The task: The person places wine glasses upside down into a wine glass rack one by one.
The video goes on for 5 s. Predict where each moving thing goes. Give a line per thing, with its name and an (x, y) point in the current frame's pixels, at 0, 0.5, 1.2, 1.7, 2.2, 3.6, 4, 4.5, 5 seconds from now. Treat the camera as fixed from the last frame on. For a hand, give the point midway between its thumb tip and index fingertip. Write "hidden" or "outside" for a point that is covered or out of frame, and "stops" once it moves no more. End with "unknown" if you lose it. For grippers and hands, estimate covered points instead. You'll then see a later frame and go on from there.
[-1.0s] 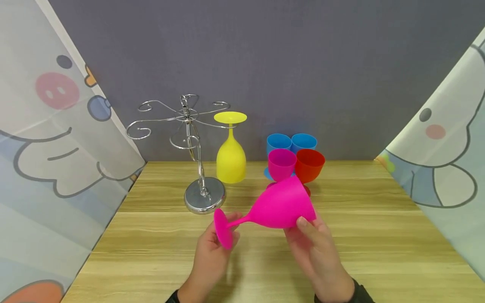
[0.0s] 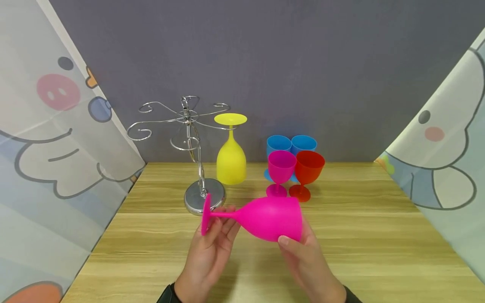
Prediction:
pink plastic wine glass: (258, 217) (253, 219) (251, 220) (238, 215) (236, 217) (258, 220) stops
left hand: (220, 216) (218, 213) (222, 213) (209, 208) (215, 206) (257, 205) (261, 205) (260, 206) (249, 205)
right hand: (283, 221) (274, 229) (270, 230) (268, 230) (279, 227) (265, 230) stops

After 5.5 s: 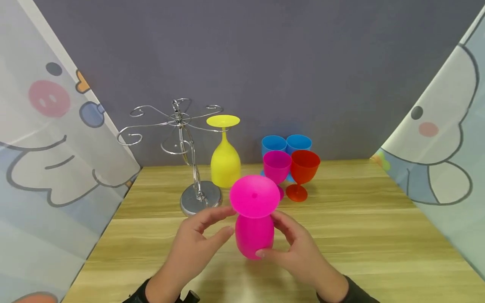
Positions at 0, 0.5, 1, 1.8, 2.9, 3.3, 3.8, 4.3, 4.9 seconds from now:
pink plastic wine glass: (255, 223) (253, 219) (250, 220) (239, 212) (201, 183) (195, 175) (187, 174) (185, 179) (194, 177)
left hand: (232, 223) (243, 231) (243, 233) (230, 226) (188, 197) (182, 189) (174, 188) (174, 193) (182, 190)
right hand: (259, 230) (259, 231) (258, 233) (249, 223) (208, 195) (202, 186) (195, 184) (195, 190) (203, 189)

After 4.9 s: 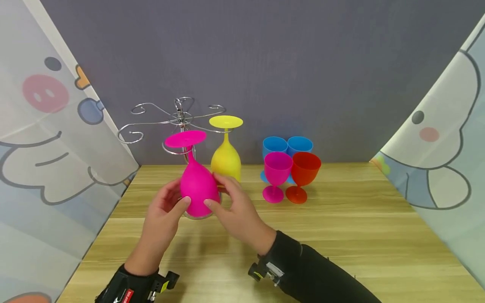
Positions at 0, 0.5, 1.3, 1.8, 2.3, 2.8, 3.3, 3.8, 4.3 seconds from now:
chrome wine glass rack: (186, 151) (186, 151) (186, 151) (186, 151) (186, 151) (186, 151) (186, 151) (186, 151) (196, 155)
left hand: (183, 190) (183, 191) (174, 197) (166, 200) (152, 194) (106, 159) (110, 133) (115, 130) (115, 126)
right hand: (205, 189) (207, 191) (252, 210) (268, 220) (270, 229) (283, 231) (307, 210) (317, 178) (312, 166)

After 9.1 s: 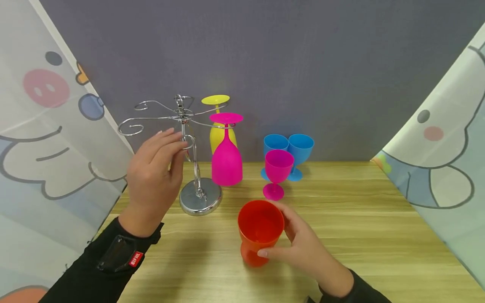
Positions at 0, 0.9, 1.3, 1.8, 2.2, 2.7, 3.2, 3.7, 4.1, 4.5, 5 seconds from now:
red plastic wine glass: (259, 231) (251, 236) (248, 240) (256, 227) (261, 218) (267, 214) (270, 213) (267, 213) (263, 211) (259, 210) (260, 208)
left hand: (179, 143) (206, 196) (220, 215) (228, 222) (216, 214) (218, 219) (219, 220) (230, 225) (224, 223) (220, 212) (224, 207)
right hand: (262, 228) (253, 232) (250, 238) (263, 225) (273, 219) (283, 210) (293, 208) (294, 211) (287, 214) (283, 216) (283, 214)

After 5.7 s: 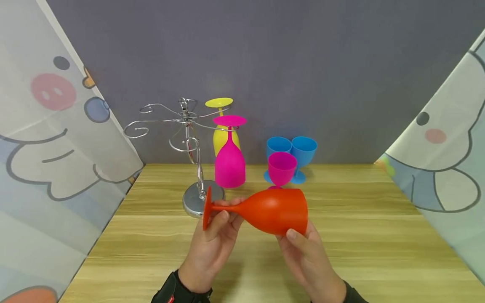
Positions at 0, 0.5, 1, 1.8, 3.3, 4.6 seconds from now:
red plastic wine glass: (261, 210) (258, 210) (238, 203) (233, 210) (257, 218) (262, 214)
left hand: (227, 210) (225, 208) (201, 199) (217, 191) (259, 202) (243, 226)
right hand: (284, 218) (282, 218) (282, 214) (279, 215) (260, 229) (265, 228)

